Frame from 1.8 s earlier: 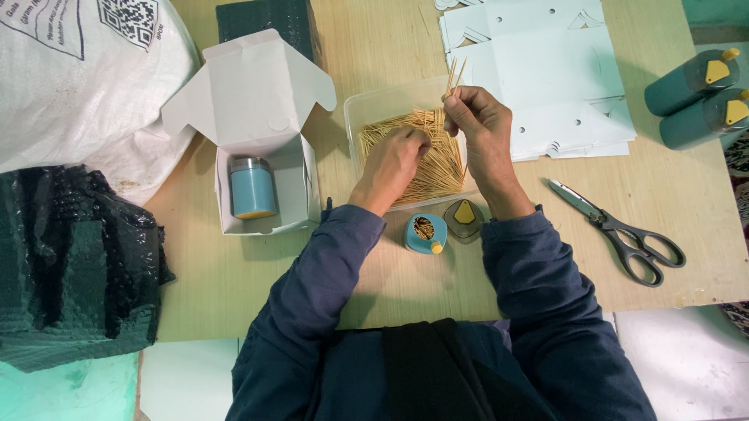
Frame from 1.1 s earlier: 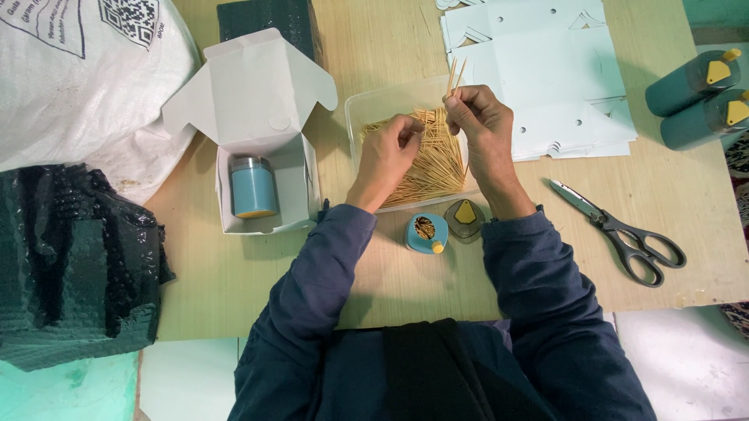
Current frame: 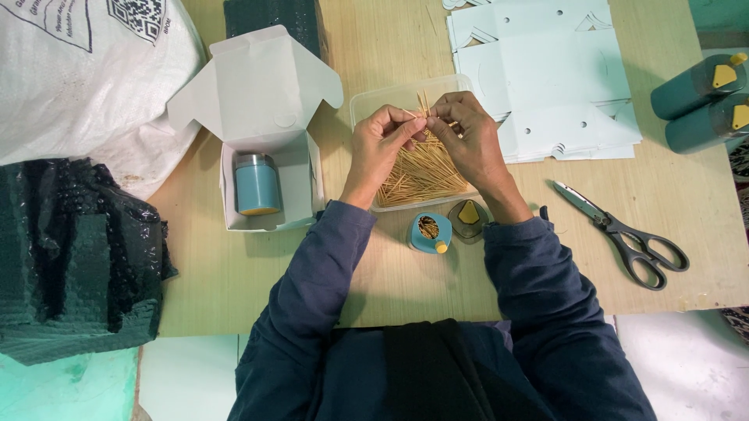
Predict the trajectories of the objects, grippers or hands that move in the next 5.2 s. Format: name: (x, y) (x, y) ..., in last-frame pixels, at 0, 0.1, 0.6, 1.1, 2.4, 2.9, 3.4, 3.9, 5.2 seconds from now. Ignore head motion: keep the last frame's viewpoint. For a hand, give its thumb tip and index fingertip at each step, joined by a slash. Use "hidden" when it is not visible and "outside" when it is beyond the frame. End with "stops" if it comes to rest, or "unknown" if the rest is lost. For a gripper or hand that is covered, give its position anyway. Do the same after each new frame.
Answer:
small bunch of wooden toothpicks: (424, 108) (424, 108) (420, 109) (421, 112) (418, 149) (451, 239) (451, 244) (447, 247) (447, 250)
left hand: (423, 120)/(421, 118) (423, 121)/(422, 117) (424, 121)/(422, 122) (424, 123)/(421, 124) (423, 158)/(421, 164) (452, 247)/(447, 254) (448, 242)/(451, 240) (448, 251)/(446, 244) (438, 248)/(436, 248)
right hand: (427, 118)/(429, 118) (431, 118)/(430, 120) (430, 117)/(431, 119) (430, 117)/(431, 121) (426, 161)/(428, 134) (455, 239)/(450, 228) (454, 238)/(459, 238) (452, 244)/(454, 246) (444, 239)/(453, 241)

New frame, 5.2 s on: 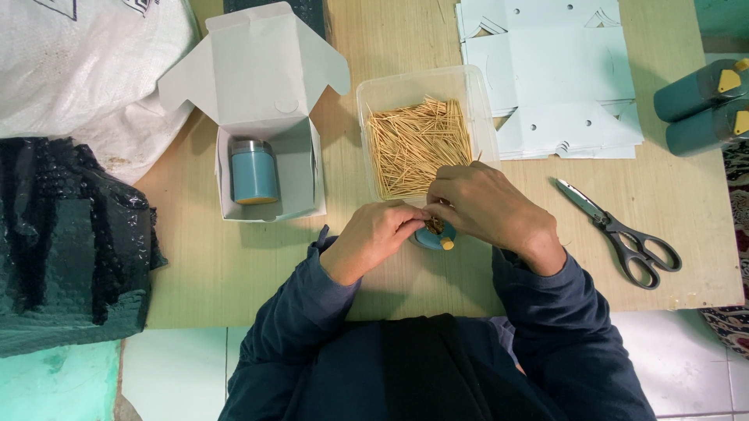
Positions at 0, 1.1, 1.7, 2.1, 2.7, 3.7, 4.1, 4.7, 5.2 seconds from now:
left hand: (424, 218)/(422, 219) (421, 218)/(422, 213) (421, 220)/(422, 213) (423, 225)/(422, 218) (419, 218)/(415, 214) (405, 186)/(408, 183) (421, 158)/(421, 160) (416, 156)/(412, 155) (409, 114)/(408, 110)
right hand: (430, 209)/(439, 211) (439, 212)/(440, 218) (438, 208)/(440, 207) (438, 208)/(442, 208) (436, 203)/(449, 205) (432, 116)/(430, 119) (447, 87)/(431, 102) (449, 81)/(430, 97) (422, 105)/(425, 102)

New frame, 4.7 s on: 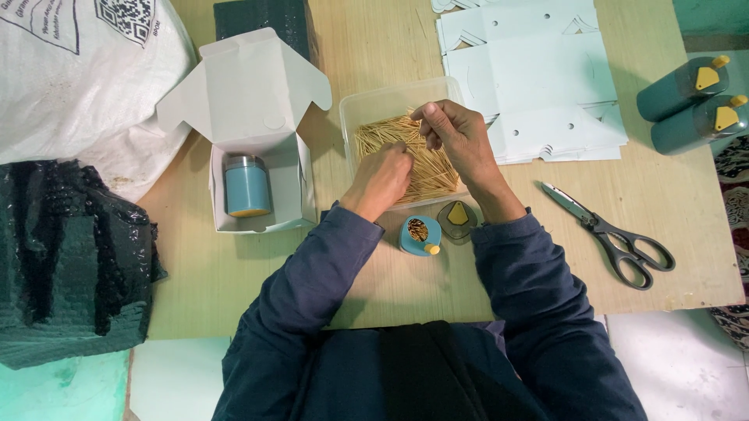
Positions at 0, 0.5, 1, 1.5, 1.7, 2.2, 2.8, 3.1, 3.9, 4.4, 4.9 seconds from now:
small bunch of wooden toothpicks: hidden (395, 119) (408, 117) (423, 107) (429, 104) (429, 102) (431, 101) (437, 96) (403, 114) (425, 98) (433, 90)
left hand: (408, 173)/(405, 171) (395, 134)/(394, 130) (399, 126)/(399, 116) (400, 160)/(400, 162) (404, 163)/(406, 165) (426, 175)/(428, 175) (410, 145)/(410, 146) (406, 131)/(409, 120) (402, 126)/(405, 119) (412, 129)/(418, 109) (409, 143)/(410, 148)
right hand: (431, 102)/(416, 116) (407, 125)/(410, 121) (409, 131)/(411, 127) (429, 127)/(422, 118) (433, 122)/(428, 120) (431, 119)/(429, 118) (434, 119)/(431, 118) (437, 112)/(436, 110) (410, 134)/(409, 124) (426, 110)/(424, 116) (433, 104)/(431, 115)

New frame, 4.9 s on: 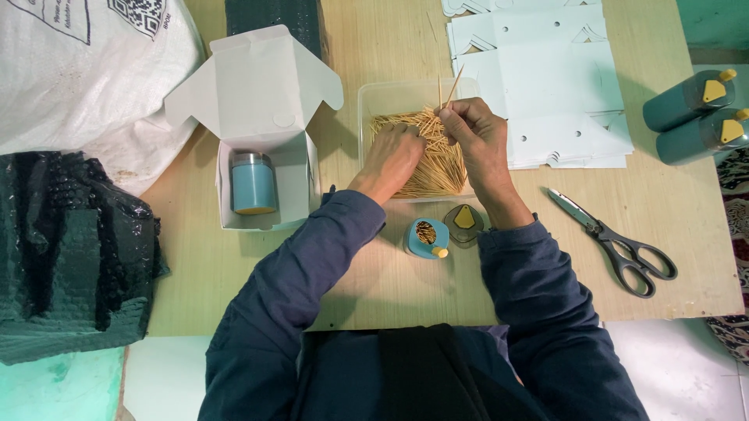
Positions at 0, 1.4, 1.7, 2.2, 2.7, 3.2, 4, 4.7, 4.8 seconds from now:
small bunch of wooden toothpicks: (446, 96) (436, 108) (437, 103) (438, 101) (439, 102) (433, 108) (428, 113) (420, 173) (418, 184)
left hand: (416, 147)/(417, 153) (430, 126)/(428, 109) (428, 149)/(428, 146) (420, 153)/(415, 155) (431, 123)/(425, 120) (428, 123)/(423, 117) (428, 124)/(427, 118) (419, 178)/(418, 181) (421, 192)/(419, 196)
right hand: (445, 110)/(442, 121) (437, 119)/(436, 125) (443, 115)/(440, 125) (443, 115)/(441, 123) (445, 113)/(443, 122) (440, 115)/(440, 123) (435, 119)/(434, 134) (426, 185)/(423, 181) (431, 190)/(428, 181)

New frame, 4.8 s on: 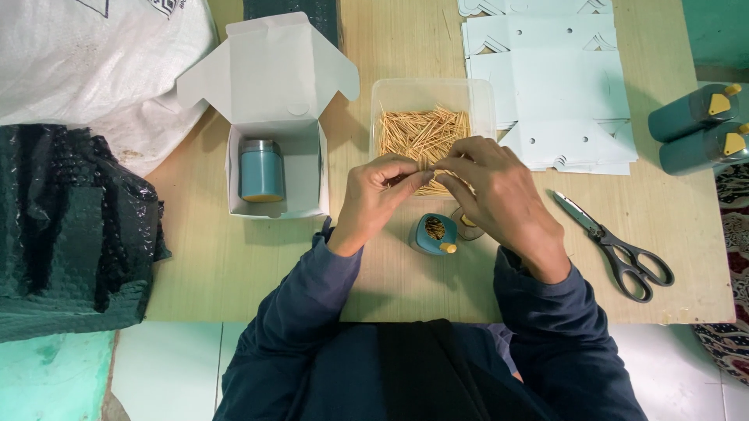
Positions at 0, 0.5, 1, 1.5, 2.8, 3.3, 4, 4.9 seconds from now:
small bunch of wooden toothpicks: (429, 168) (449, 219) (441, 229) (440, 233) hidden hidden hidden hidden
left hand: (433, 176)/(430, 181) (449, 220)/(448, 224) (439, 224)/(440, 223) (422, 237)/(427, 219) (418, 226)/(425, 223) (420, 229)/(426, 225) (418, 232)/(426, 225) (434, 154)/(439, 155)
right hand: (442, 176)/(439, 167) (451, 215)/(456, 216) (442, 225)/(444, 229) (439, 232)/(440, 233) (453, 227)/(462, 223) (445, 232)/(449, 231) (447, 221)/(454, 219) (476, 103)/(453, 111)

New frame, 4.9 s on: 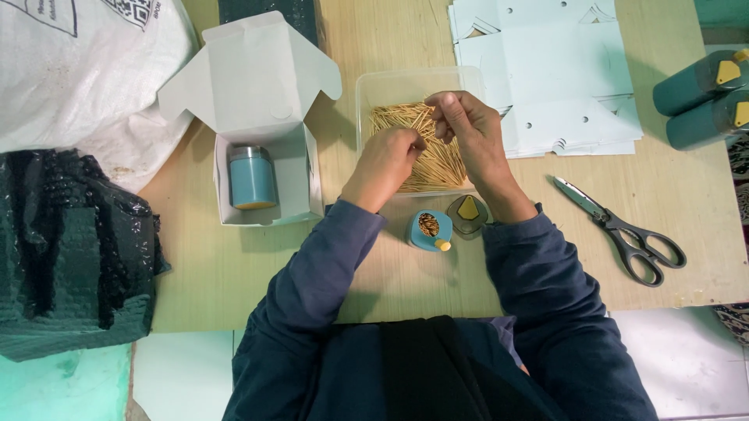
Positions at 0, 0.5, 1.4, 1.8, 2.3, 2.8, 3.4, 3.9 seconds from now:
small bunch of wooden toothpicks: hidden hidden (421, 102) (459, 77) (459, 79) (458, 76) (432, 87) (436, 89)
left hand: (418, 148)/(423, 148) (418, 153)/(415, 155) (421, 104)/(420, 99) (424, 109)/(423, 113) (421, 119)/(418, 126) (427, 93)/(424, 95) (426, 78)/(423, 81) (432, 82)/(425, 75)
right hand: (450, 95)/(429, 103) (462, 80)/(440, 85) (423, 112)/(422, 105) (454, 89)/(454, 80) (452, 91)/(455, 85) (448, 90)/(450, 84) (433, 101)/(431, 99) (440, 96)/(442, 95)

